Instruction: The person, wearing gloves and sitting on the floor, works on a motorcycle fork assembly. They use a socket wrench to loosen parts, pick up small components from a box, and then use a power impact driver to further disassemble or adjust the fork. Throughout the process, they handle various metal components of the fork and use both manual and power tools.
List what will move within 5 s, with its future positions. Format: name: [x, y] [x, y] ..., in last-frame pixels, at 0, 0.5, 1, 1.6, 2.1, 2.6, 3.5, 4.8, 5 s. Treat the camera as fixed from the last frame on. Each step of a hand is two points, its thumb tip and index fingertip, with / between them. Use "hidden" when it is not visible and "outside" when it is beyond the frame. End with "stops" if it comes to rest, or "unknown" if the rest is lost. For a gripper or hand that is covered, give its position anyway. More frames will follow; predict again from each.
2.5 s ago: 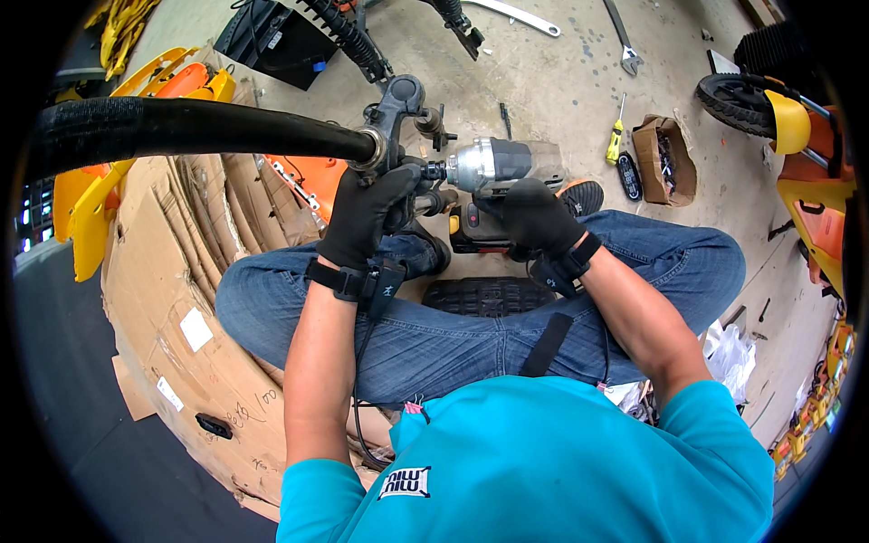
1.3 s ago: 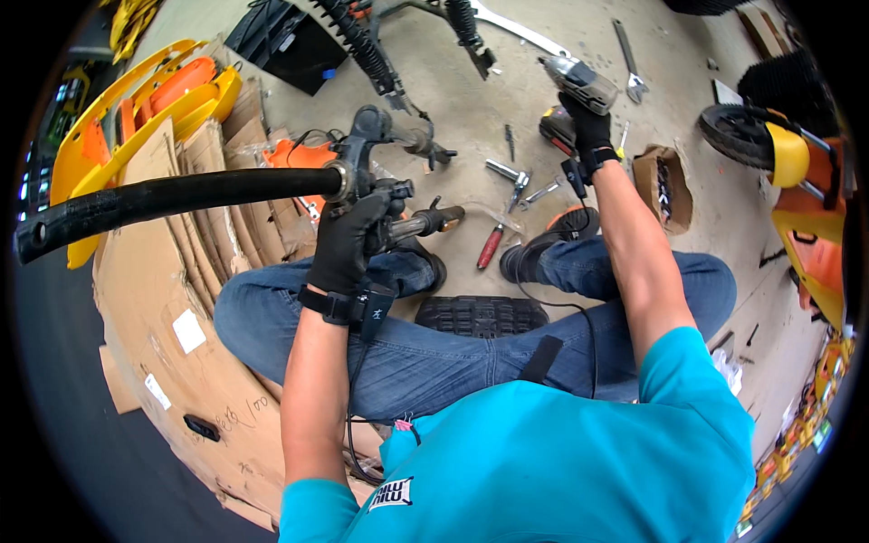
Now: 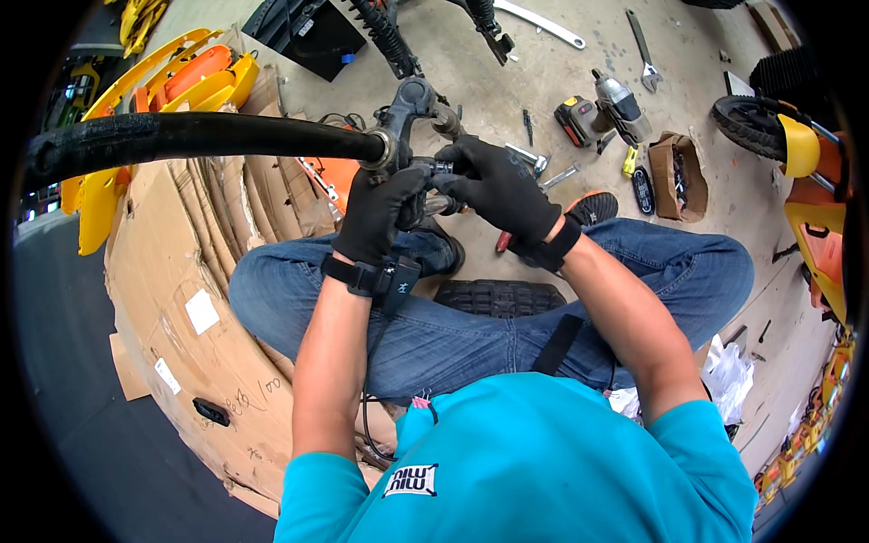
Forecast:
black impact socket: [440, 168] [454, 167] [454, 167] [450, 172] [447, 154] [484, 172] [472, 146] [466, 149] [471, 158]
left hand: [420, 170]/[419, 166] [422, 171]/[424, 161] [422, 170]/[424, 162] [431, 168]/[433, 164] [430, 163]/[434, 152] [415, 168]/[417, 155] stops
right hand: [448, 184]/[445, 163] [460, 183]/[453, 169] [460, 183]/[455, 170] [447, 189]/[442, 164] [463, 164]/[449, 140] [508, 157]/[454, 160] [490, 142]/[459, 148] [484, 131]/[449, 152] [477, 134]/[443, 159]

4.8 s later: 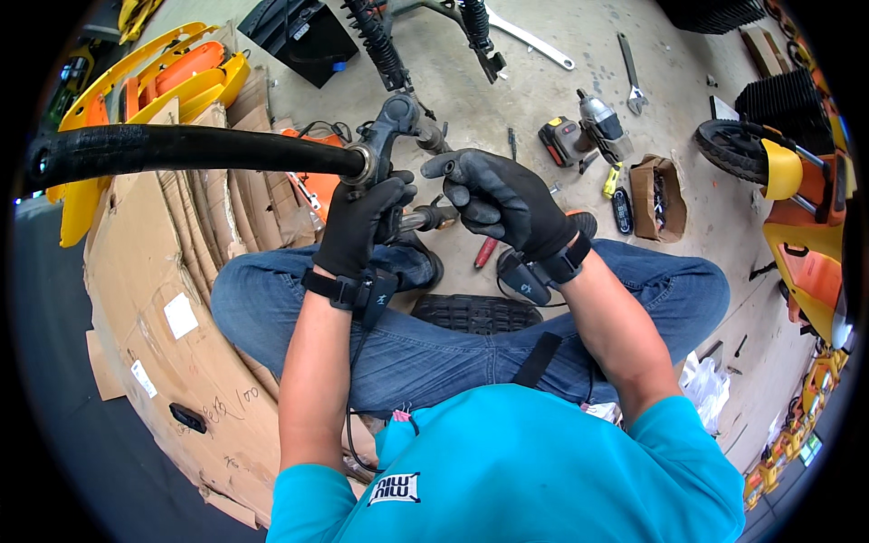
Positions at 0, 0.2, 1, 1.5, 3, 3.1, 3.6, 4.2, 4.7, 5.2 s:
black impact socket: [454, 170] [458, 179] hidden hidden [438, 227] [443, 227] [443, 229] [438, 227] [433, 225] [428, 230]
right hand: [472, 153]/[436, 172] [465, 156]/[430, 178] [435, 188]/[417, 200] [427, 219]/[413, 224] [441, 203]/[418, 229] [447, 202]/[421, 230] [455, 203]/[414, 235] [425, 223]/[410, 243] [443, 201]/[410, 228] [436, 219]/[410, 231]

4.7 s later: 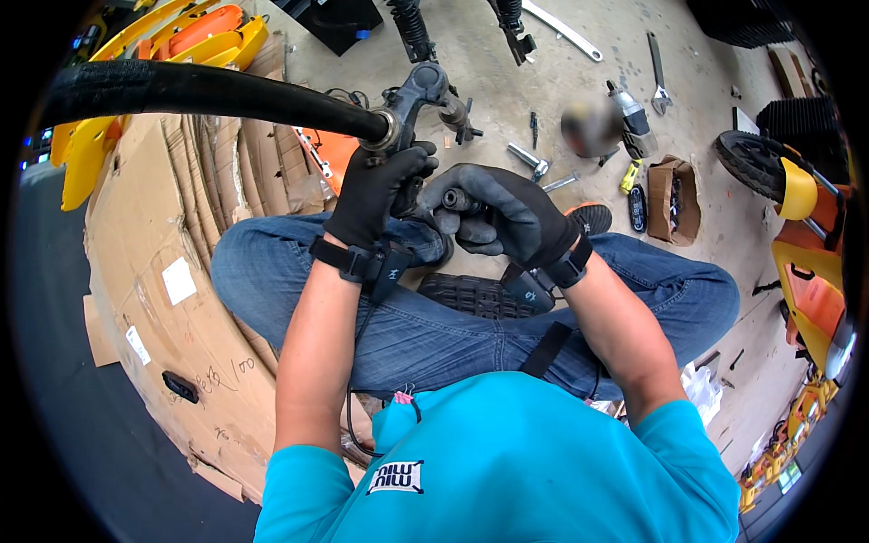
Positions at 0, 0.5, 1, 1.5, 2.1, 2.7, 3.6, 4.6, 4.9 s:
motorcycle fork assembly: [399, 129] [401, 128] [401, 127] [400, 128] [397, 128] [390, 131] [377, 133] stops
left hand: [415, 156]/[421, 145] [417, 153]/[423, 144] [417, 154]/[422, 142] [417, 154]/[421, 143] [418, 153]/[423, 146] [413, 156]/[418, 143] [397, 156]/[410, 147] [389, 162]/[401, 151] [392, 162]/[406, 151]
right hand: [471, 176]/[432, 200] [463, 193]/[432, 204] [469, 180]/[438, 200] [458, 191]/[430, 205] [445, 198]/[431, 213] [436, 203]/[418, 206] [534, 155]/[525, 158] [571, 164]/[578, 164] [543, 162]/[554, 167]

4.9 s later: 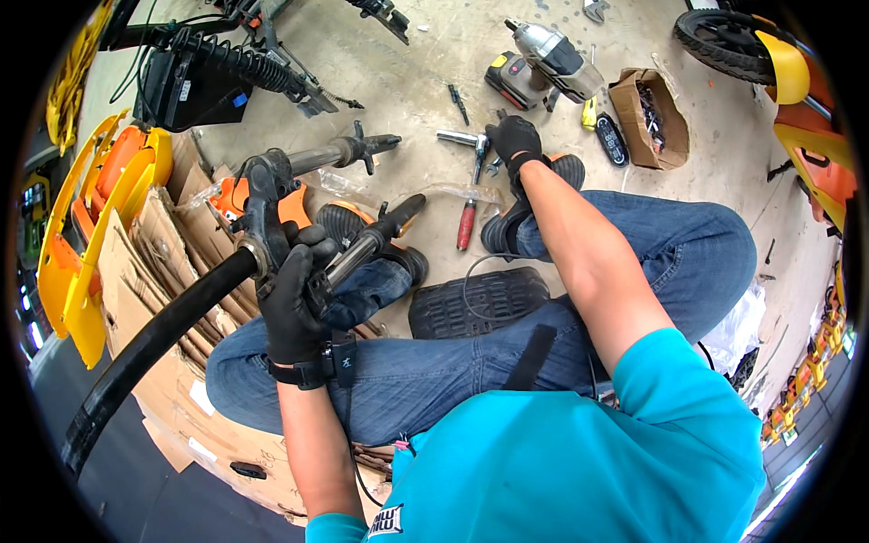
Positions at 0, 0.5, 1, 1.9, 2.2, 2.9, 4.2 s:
left hand: [297, 253]/[308, 228] [305, 253]/[315, 225] [300, 253]/[314, 231] [308, 244]/[323, 226] stops
right hand: [487, 129]/[502, 127] [494, 129]/[497, 122] [488, 139]/[493, 132] [318, 152]/[304, 153] [327, 173]/[313, 162] [334, 193]/[316, 180] [329, 183]/[331, 173]

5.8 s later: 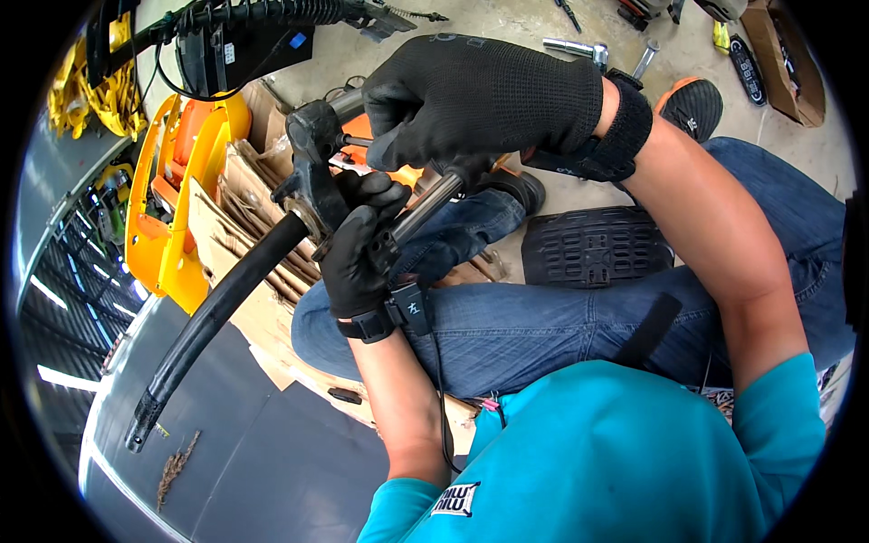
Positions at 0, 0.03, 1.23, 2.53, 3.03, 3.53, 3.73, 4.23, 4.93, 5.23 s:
motorcycle fork assembly: [320, 201] [321, 200] [326, 194] [248, 173] [303, 220] [288, 232] stops
short metal hex bit: [357, 141] [358, 140] hidden hidden hidden hidden hidden [337, 116] [385, 106] [389, 114]
dark screwdriver bit: [566, 11] [566, 11] [566, 11] [566, 11] [566, 11] [566, 11] [566, 11] [566, 11] [554, 4] [517, 4]
left hand: [360, 220]/[371, 181] [361, 223]/[369, 183] [356, 203]/[360, 191] [245, 166]/[257, 161] [305, 222]/[327, 218] [190, 249]/[193, 228] [220, 195]/[228, 158] [326, 115]/[343, 96] [393, 127]/[396, 105] [397, 134]/[402, 100]
right hand: [384, 159]/[417, 140] [385, 159]/[417, 141] [597, 24]/[602, 31] [584, 28]/[587, 34] [592, 34]/[593, 39] [566, 16]/[566, 20] [521, 14]/[519, 17] [408, 111]/[403, 119] [570, 13]/[581, 8] [535, 3]/outside

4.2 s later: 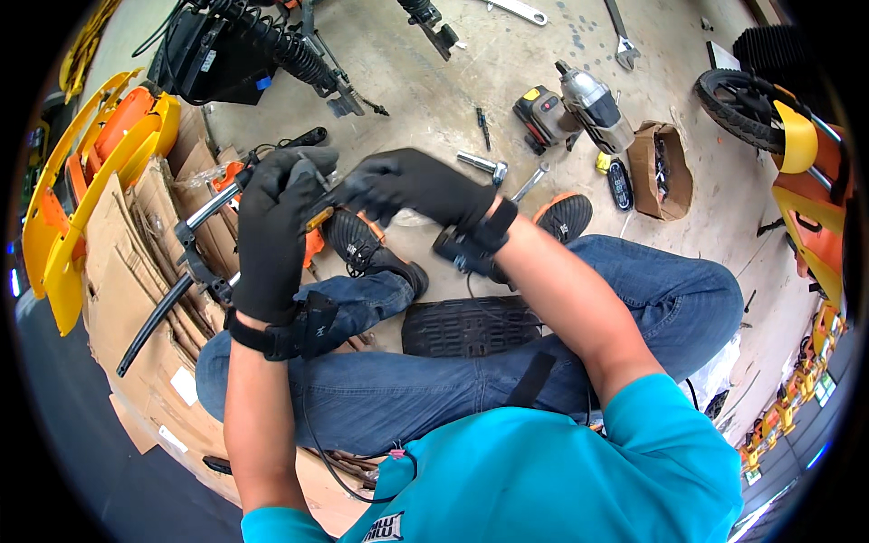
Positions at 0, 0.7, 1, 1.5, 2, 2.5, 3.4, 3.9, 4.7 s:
black impact socket: hidden hidden hidden [499, 263] [503, 241] [496, 236] [478, 248] stops
short metal hex bit: [316, 172] [358, 179] [368, 187] [436, 261] [477, 268] [479, 264] [462, 266] stops
dark screwdriver bit: [482, 124] [477, 123] [462, 123] [457, 252] hidden hidden hidden hidden hidden
left hand: [310, 167]/[325, 157] [360, 198]/[365, 180] [373, 205]/[378, 179] [436, 298]/[443, 219] [457, 303]/[469, 266] [458, 300]/[469, 263] [453, 288]/[453, 264] [460, 292]/[460, 253] [464, 290]/[458, 256]
right hand: [360, 188]/[348, 194] [485, 132]/[495, 130] [472, 124]/[469, 111] [528, 245]/[490, 226] [530, 227]/[492, 226] [517, 225]/[484, 221] [510, 238]/[478, 224] [509, 240]/[470, 233] [505, 244]/[469, 238]

